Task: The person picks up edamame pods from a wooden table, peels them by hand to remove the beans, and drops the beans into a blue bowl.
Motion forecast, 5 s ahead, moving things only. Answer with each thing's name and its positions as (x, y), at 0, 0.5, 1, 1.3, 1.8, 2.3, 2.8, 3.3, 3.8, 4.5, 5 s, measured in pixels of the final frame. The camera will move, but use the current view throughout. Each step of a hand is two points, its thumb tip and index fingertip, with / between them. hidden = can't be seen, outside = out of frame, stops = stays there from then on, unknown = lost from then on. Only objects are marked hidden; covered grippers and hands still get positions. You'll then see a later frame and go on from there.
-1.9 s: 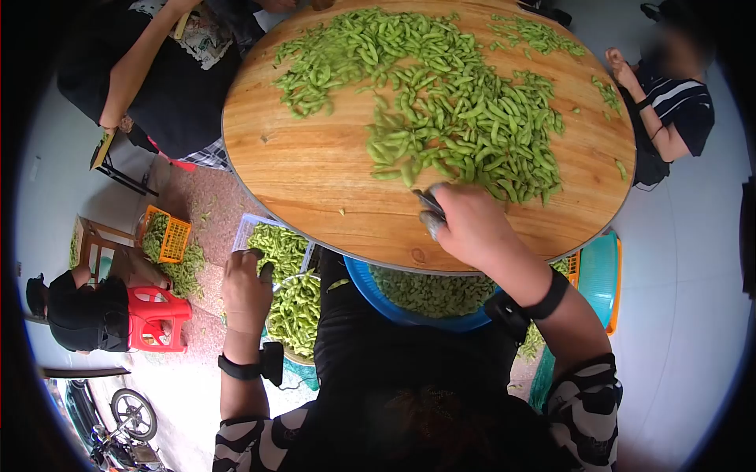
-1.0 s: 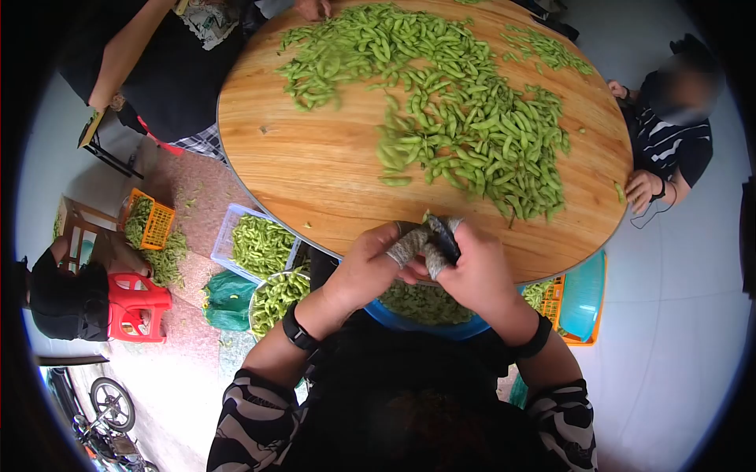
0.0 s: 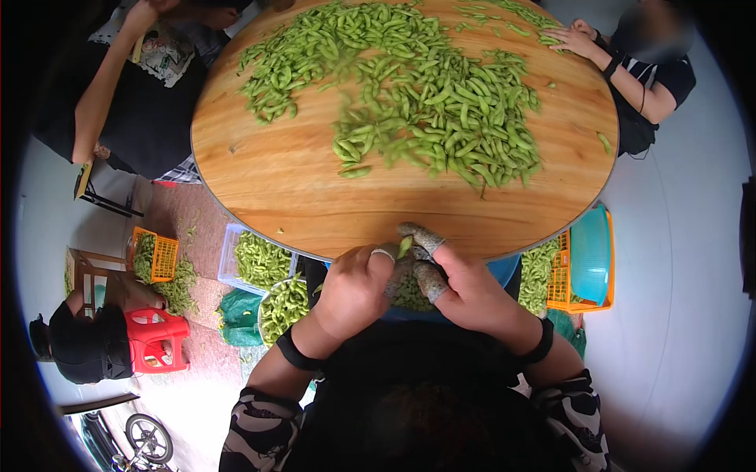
small black-handled knife: (423, 255) (426, 268) (433, 254) (443, 240) (455, 239) (482, 236) (476, 197) (486, 150) (444, 195) (427, 223) (430, 252)
green edamame pod: (405, 245) (408, 264) (415, 247) (421, 248) (432, 252) (443, 255) (365, 261) hidden hidden hidden hidden
green edamame pod: hidden hidden hidden hidden hidden hidden hidden hidden (411, 201) (405, 213) (410, 245)
left hand: (385, 274)/(390, 256) (415, 270)/(408, 252) (403, 261)/(414, 230) (415, 262)/(427, 224) (430, 265)/(432, 248) (420, 279)/(426, 254) (369, 274)/(375, 249) (294, 287)/(275, 264) (402, 229)/(408, 220) (390, 237)/(399, 236) (394, 270)/(395, 264)
right hand: (425, 275)/(407, 234) (425, 286)/(414, 275) (429, 281)/(420, 266) (427, 259)/(429, 249) (435, 255)/(431, 251) (458, 243)/(459, 242) (455, 205)/(460, 191) (475, 160)/(482, 141) (421, 212)/(424, 205) (429, 243)/(411, 225) (431, 266)/(410, 246)

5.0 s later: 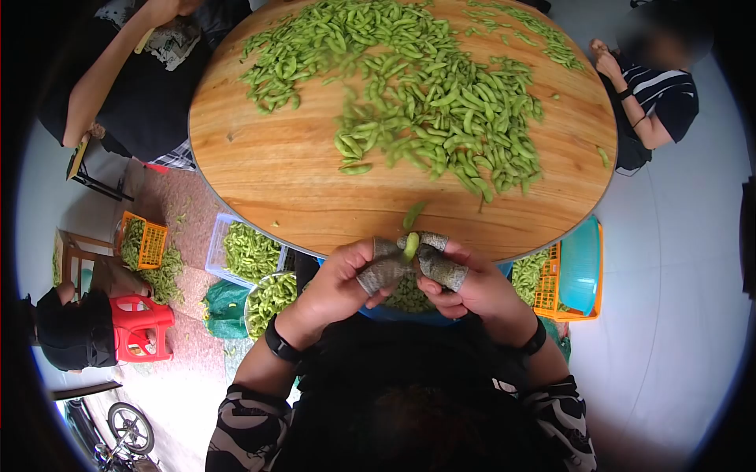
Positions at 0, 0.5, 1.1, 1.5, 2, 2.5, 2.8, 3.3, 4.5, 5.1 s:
small black-handled knife: (430, 254) (426, 253) (437, 255) (427, 265) (425, 273) (435, 272) (434, 265) (429, 269) (426, 262) (432, 262)
green edamame pod: (411, 245) (410, 246) (418, 245) (411, 272) (411, 282) (411, 293) (320, 282) hidden hidden hidden
green edamame pod: (412, 216) (412, 216) (412, 216) (412, 216) (412, 216) (412, 216) (412, 216) hidden (410, 261) (410, 258)
left hand: (394, 270)/(395, 265) (393, 268)/(393, 246) (400, 266)/(403, 247) (394, 292)/(406, 277) (388, 297)/(397, 288) (399, 288)/(406, 294) (328, 295)/(323, 296) (385, 268)/(381, 261) (392, 272)/(396, 264) (385, 273)/(395, 253)
right hand: (431, 268)/(410, 247) (425, 279)/(408, 256) (433, 271)/(420, 249) (422, 284)/(425, 249) (413, 288)/(416, 271) (416, 289)/(418, 267) (416, 278)/(429, 254) (419, 284)/(416, 262) (428, 280)/(409, 257) (428, 279)/(418, 275)

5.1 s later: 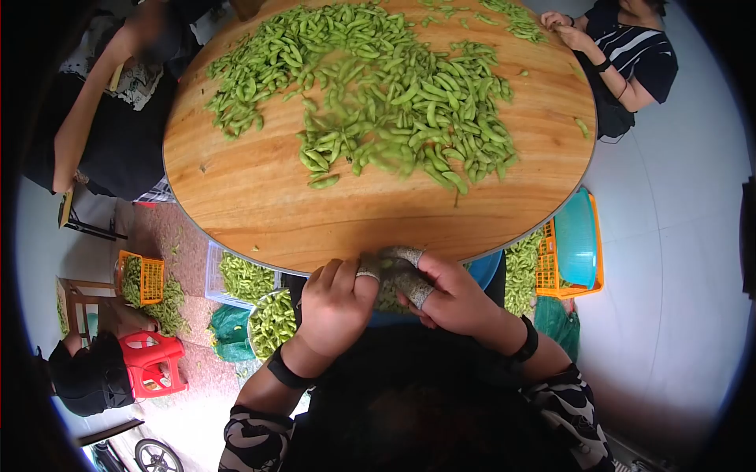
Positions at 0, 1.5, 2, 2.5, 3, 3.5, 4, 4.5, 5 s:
small black-handled knife: (408, 268) (440, 103) (427, 234) (414, 265) (407, 283) (408, 283) (408, 292) (409, 301) (426, 291)
green edamame pod: hidden hidden (404, 244) (395, 255) (389, 283) (389, 282) (395, 310) (383, 304) (398, 310)
left hand: (364, 284)/(370, 263) (289, 323)/(276, 304) (388, 281)/(392, 265) (382, 287)/(389, 283) (377, 309)/(382, 306) (379, 307)/(381, 295) (378, 336)/(389, 329) (359, 324)/(362, 321) (385, 332)/(390, 330)
right hand: (406, 285)/(395, 283) (423, 109)/(446, 106) (413, 260)/(404, 250) (418, 288)/(404, 273) (405, 292)/(385, 285) (412, 292)/(388, 276) (406, 323)/(410, 296) (413, 315)/(414, 290) (406, 321)/(404, 301)

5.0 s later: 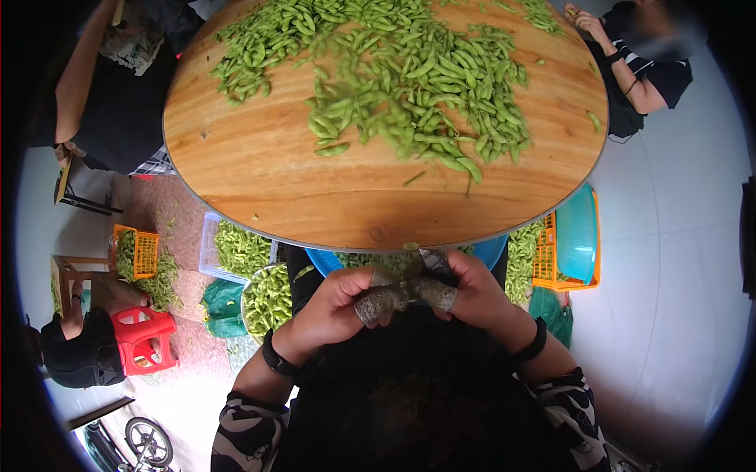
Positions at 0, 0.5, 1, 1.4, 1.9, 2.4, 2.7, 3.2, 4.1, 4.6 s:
small black-handled knife: (436, 268) (419, 275) (496, 192) (455, 238) (429, 248) (419, 257) (427, 258) (428, 264) (448, 175) (438, 203)
green edamame pod: (406, 287) (313, 273) hidden hidden hidden hidden hidden hidden hidden hidden
green edamame pod: hidden hidden (463, 180) (410, 230) (407, 242) (401, 254) (402, 258) (391, 264) hidden hidden
left hand: (391, 309)/(397, 307) (314, 292)/(310, 290) (350, 275)/(340, 266) (397, 264)/(406, 253) (399, 260)/(403, 251) (381, 261)/(380, 255) (393, 290)/(395, 285) (369, 292)/(371, 284) (273, 297)/(257, 298) (387, 239)/(395, 221)
right hand: (414, 298)/(412, 277) (421, 282)/(417, 265) (475, 195)/(482, 170) (439, 252)/(434, 216) (425, 265)/(410, 233) (418, 270)/(400, 260) (429, 271)/(406, 253) (434, 280)/(431, 257) (445, 185)/(458, 171) (422, 216)/(416, 206)

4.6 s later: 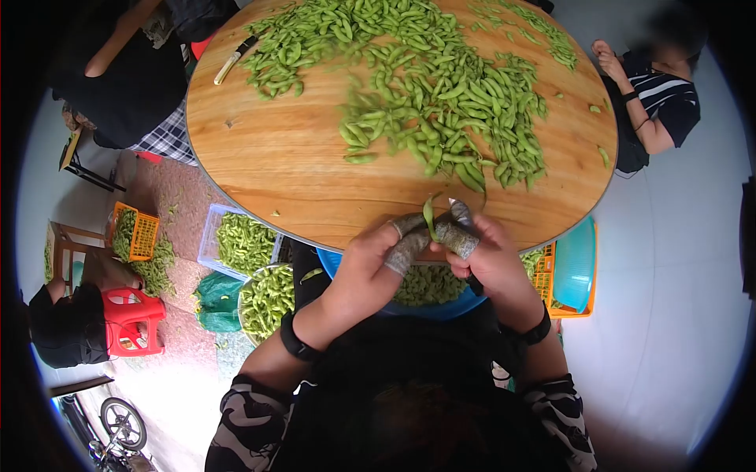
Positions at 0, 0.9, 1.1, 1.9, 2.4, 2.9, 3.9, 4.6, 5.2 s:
small black-handled knife: (462, 221) (453, 246) (449, 251) (434, 254) (448, 250) (455, 259) (492, 199) (441, 219) (435, 261)
green edamame pod: (430, 216) (423, 231) (428, 238) (420, 250) (425, 244) hidden hidden hidden hidden
green edamame pod: hidden hidden hidden hidden hidden hidden (462, 181) (395, 202) (419, 258)
left hand: (412, 249)/(421, 234) (408, 252)/(417, 245) (417, 263)/(423, 252) (393, 272)/(401, 252) (414, 261)/(412, 263) (411, 287)/(417, 292) (343, 272)/(342, 254) (385, 225)/(401, 215) (405, 280)/(411, 273)
right hand: (446, 231)/(441, 221) (446, 263)/(435, 230) (443, 268)/(431, 234) (434, 282)/(419, 266) (445, 274)/(429, 252) (438, 279)/(441, 254) (470, 205)/(483, 185) (431, 239)/(430, 202) (437, 278)/(415, 250)

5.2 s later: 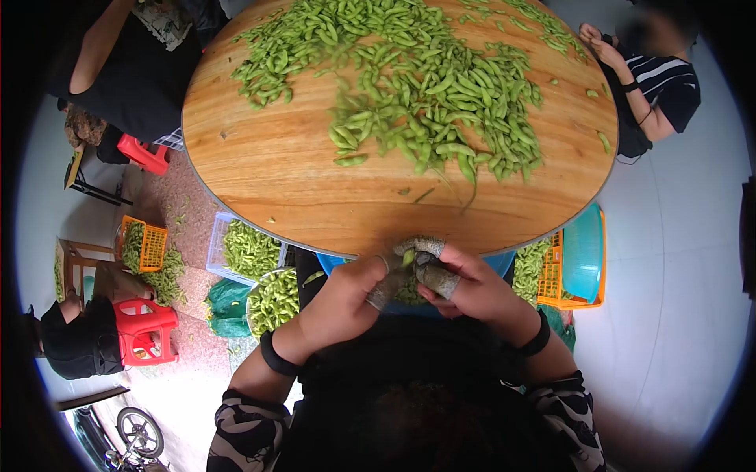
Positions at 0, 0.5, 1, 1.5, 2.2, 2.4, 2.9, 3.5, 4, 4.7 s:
small black-handled knife: (426, 260) (427, 265) (444, 264) (446, 264) (430, 273) (435, 285) (436, 262) (482, 156) (458, 243) (434, 257)
green edamame pod: (409, 257) (410, 262) (416, 272) (411, 272) (399, 275) (391, 300) (391, 329) hidden hidden hidden
green edamame pod: hidden hidden hidden hidden hidden hidden hidden hidden (411, 220) (418, 253)
left hand: (395, 280)/(402, 273) (388, 271)/(390, 262) (399, 293)/(409, 302) (397, 287)/(400, 291) (383, 264)/(399, 268) (384, 265)/(394, 275) (392, 290)/(404, 293) (305, 291)/(302, 282) (411, 252)/(423, 244) (414, 277)/(413, 265)
right hand: (429, 276)/(406, 249) (423, 278)/(404, 259) (426, 284)/(425, 257) (425, 285)/(424, 266) (411, 294)/(409, 274) (409, 307)/(409, 277) (413, 290)/(409, 283) (475, 163)/(484, 149) (438, 262)/(442, 237) (435, 274)/(418, 244)

